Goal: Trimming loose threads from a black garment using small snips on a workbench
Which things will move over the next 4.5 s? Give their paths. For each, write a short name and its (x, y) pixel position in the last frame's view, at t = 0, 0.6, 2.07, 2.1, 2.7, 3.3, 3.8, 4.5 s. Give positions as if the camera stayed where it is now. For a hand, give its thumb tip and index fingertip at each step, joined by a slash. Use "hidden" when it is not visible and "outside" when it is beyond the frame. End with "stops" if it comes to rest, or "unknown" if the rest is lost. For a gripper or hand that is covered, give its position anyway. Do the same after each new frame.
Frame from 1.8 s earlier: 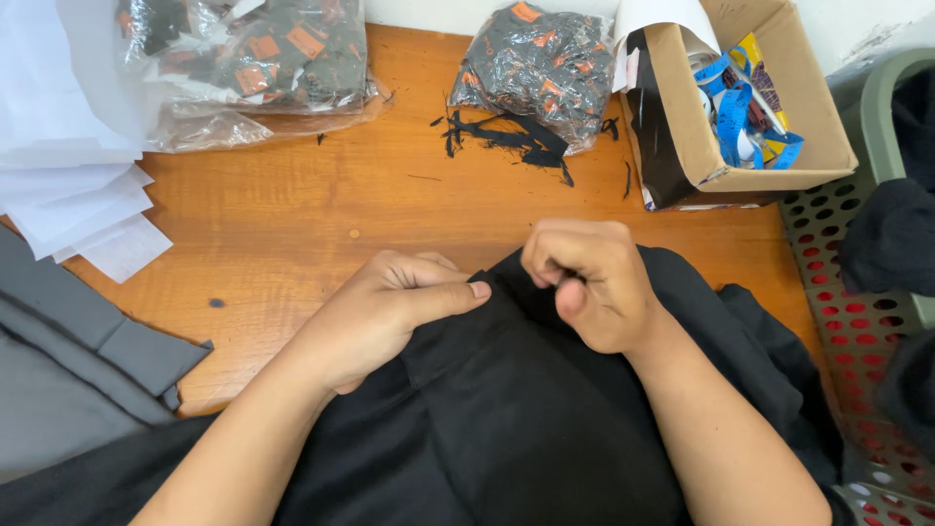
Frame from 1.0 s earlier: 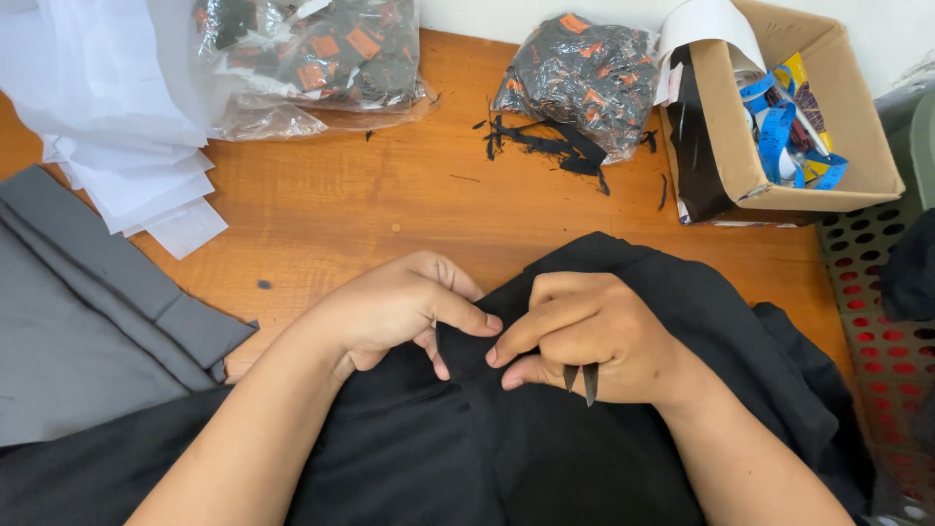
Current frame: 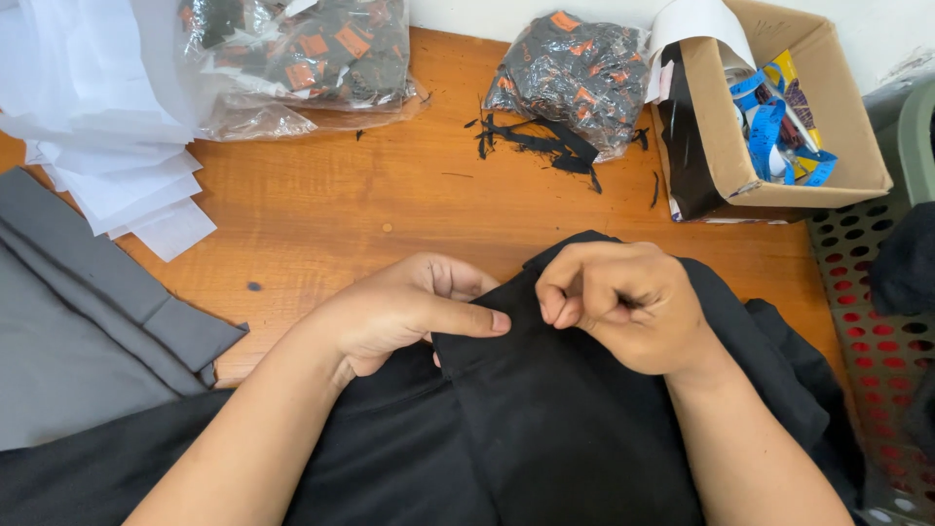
small black thread snips: (628, 302) (603, 297) (529, 354) (528, 353) (522, 353) (593, 295) (620, 268) (629, 269)
left hand: (508, 337)/(519, 319) (515, 343)/(521, 323) (516, 326)/(518, 316) (516, 325)/(518, 316) (519, 327)/(522, 313) (521, 329)/(519, 329) (501, 367)/(494, 348) (447, 227)/(442, 233)
right hand: (538, 308)/(624, 335) (536, 287)/(593, 310) (527, 302)/(552, 333) (527, 302)/(551, 333) (524, 297)/(547, 329) (592, 238)/(579, 291) (583, 276)/(616, 289) (549, 282)/(625, 295)

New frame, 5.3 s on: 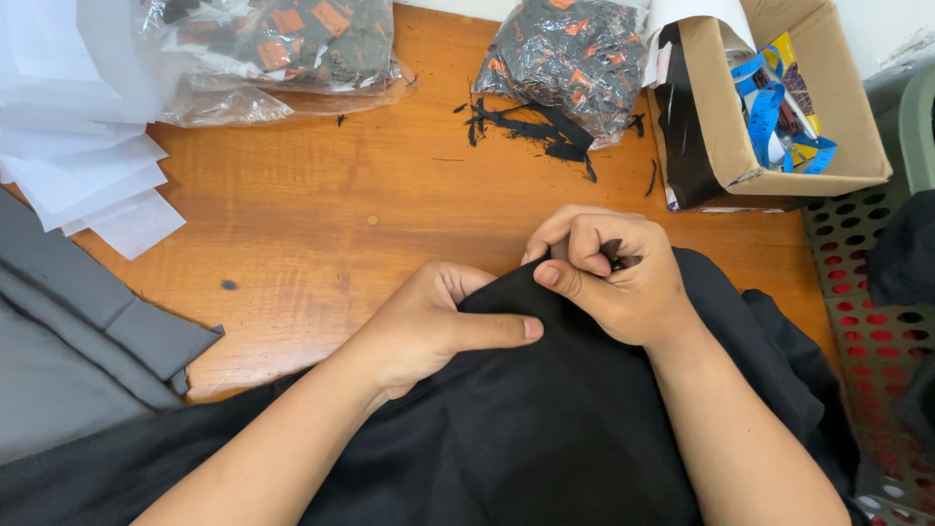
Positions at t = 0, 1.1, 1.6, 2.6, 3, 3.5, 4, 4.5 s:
small black thread snips: (617, 257) (646, 280) (555, 314) (545, 316) (543, 320) (554, 314) (545, 321) (539, 318)
left hand: (536, 335)/(529, 328) (528, 291)/(511, 326) (527, 291)/(540, 323) (525, 286)/(527, 323) (525, 285)/(507, 328) (527, 284)/(530, 326) (525, 284)/(512, 327) (523, 283)/(517, 325)
right hand: (532, 264)/(607, 288) (592, 314)/(643, 300) (559, 268)/(587, 297) (550, 263)/(582, 301) (549, 271)/(578, 297) (559, 261)/(599, 304) (551, 274)/(578, 298) (549, 271)/(586, 301)

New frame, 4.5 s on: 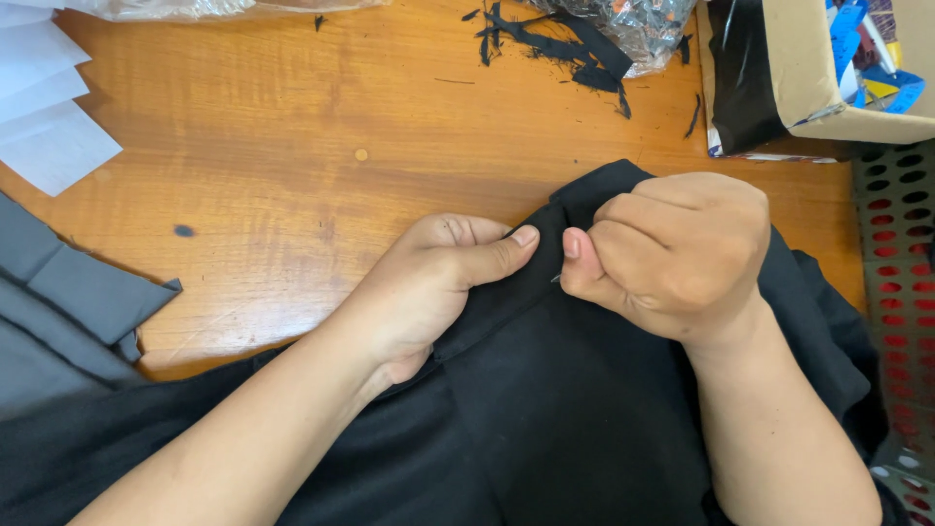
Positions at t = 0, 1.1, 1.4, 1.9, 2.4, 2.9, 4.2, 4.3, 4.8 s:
small black thread snips: (558, 278) (561, 278) (562, 282) (560, 284) (621, 223) (635, 221) (636, 211) (642, 210) (645, 204)
left hand: (541, 235)/(532, 286) (537, 233)/(539, 281) (542, 235)/(532, 285) (542, 236)/(542, 274) (540, 234)/(501, 280) (547, 309)/(511, 304) (499, 213)/(500, 238) (481, 200)/(489, 222) (473, 287)/(465, 272)
right hand: (576, 221)/(615, 259) (579, 219)/(618, 258) (580, 224)/(603, 256) (577, 221)/(623, 268) (576, 318)/(605, 242) (547, 215)/(624, 240) (550, 213)/(630, 232) stops

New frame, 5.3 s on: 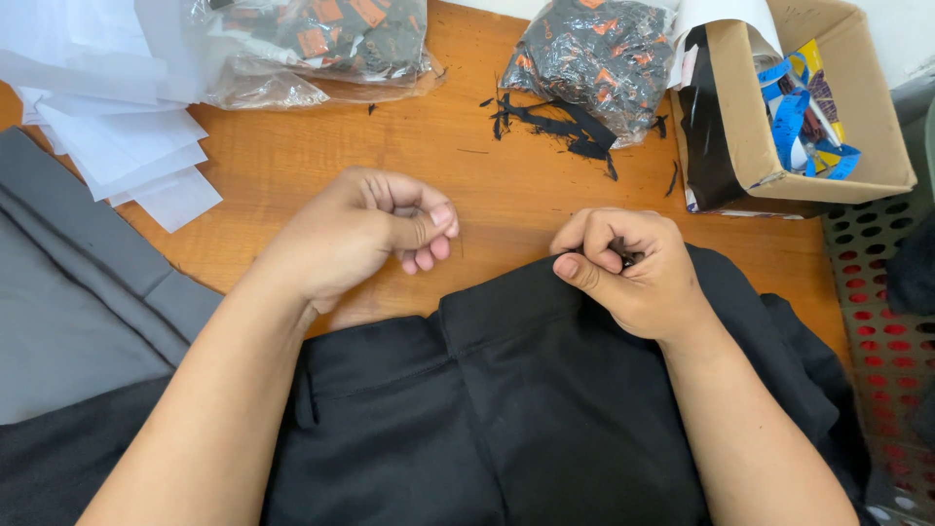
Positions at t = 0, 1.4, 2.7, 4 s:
left hand: (448, 212)/(455, 230) (460, 396)/(531, 322) (491, 266)/(477, 275) (480, 276)/(475, 265)

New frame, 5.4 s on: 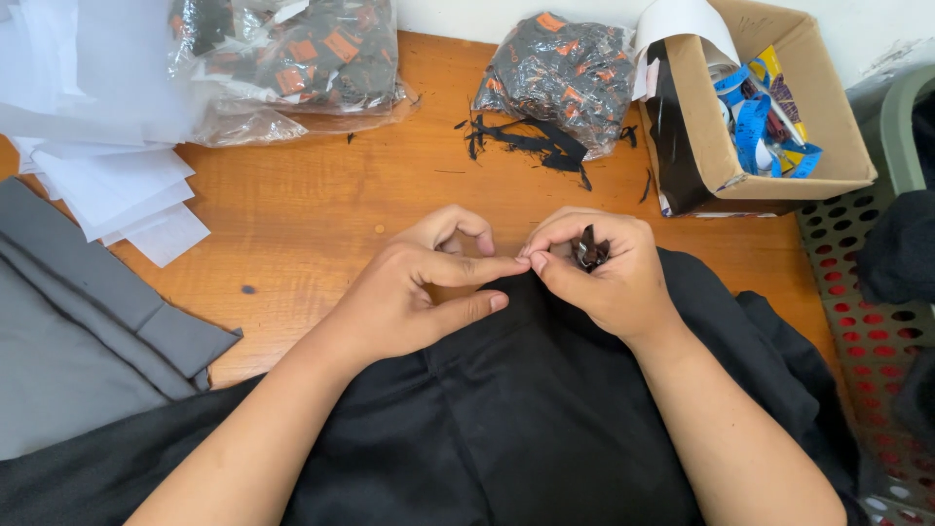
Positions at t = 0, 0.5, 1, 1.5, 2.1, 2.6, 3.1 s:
small black thread snips: (589, 251) (590, 244) (602, 233) (651, 206) (630, 224) (551, 295) (551, 289)
left hand: (507, 300)/(525, 264) (499, 304)/(536, 268) (490, 305)/(554, 263) (447, 227)/(439, 230) (456, 326)/(454, 328) (457, 313)/(468, 316) (408, 358)/(411, 379)
right hand: (525, 260)/(529, 261) (541, 254)/(543, 259) (557, 251)/(556, 257) (608, 186)/(643, 143) (583, 203)/(564, 180) (492, 306)/(493, 306) (499, 292)/(510, 306)

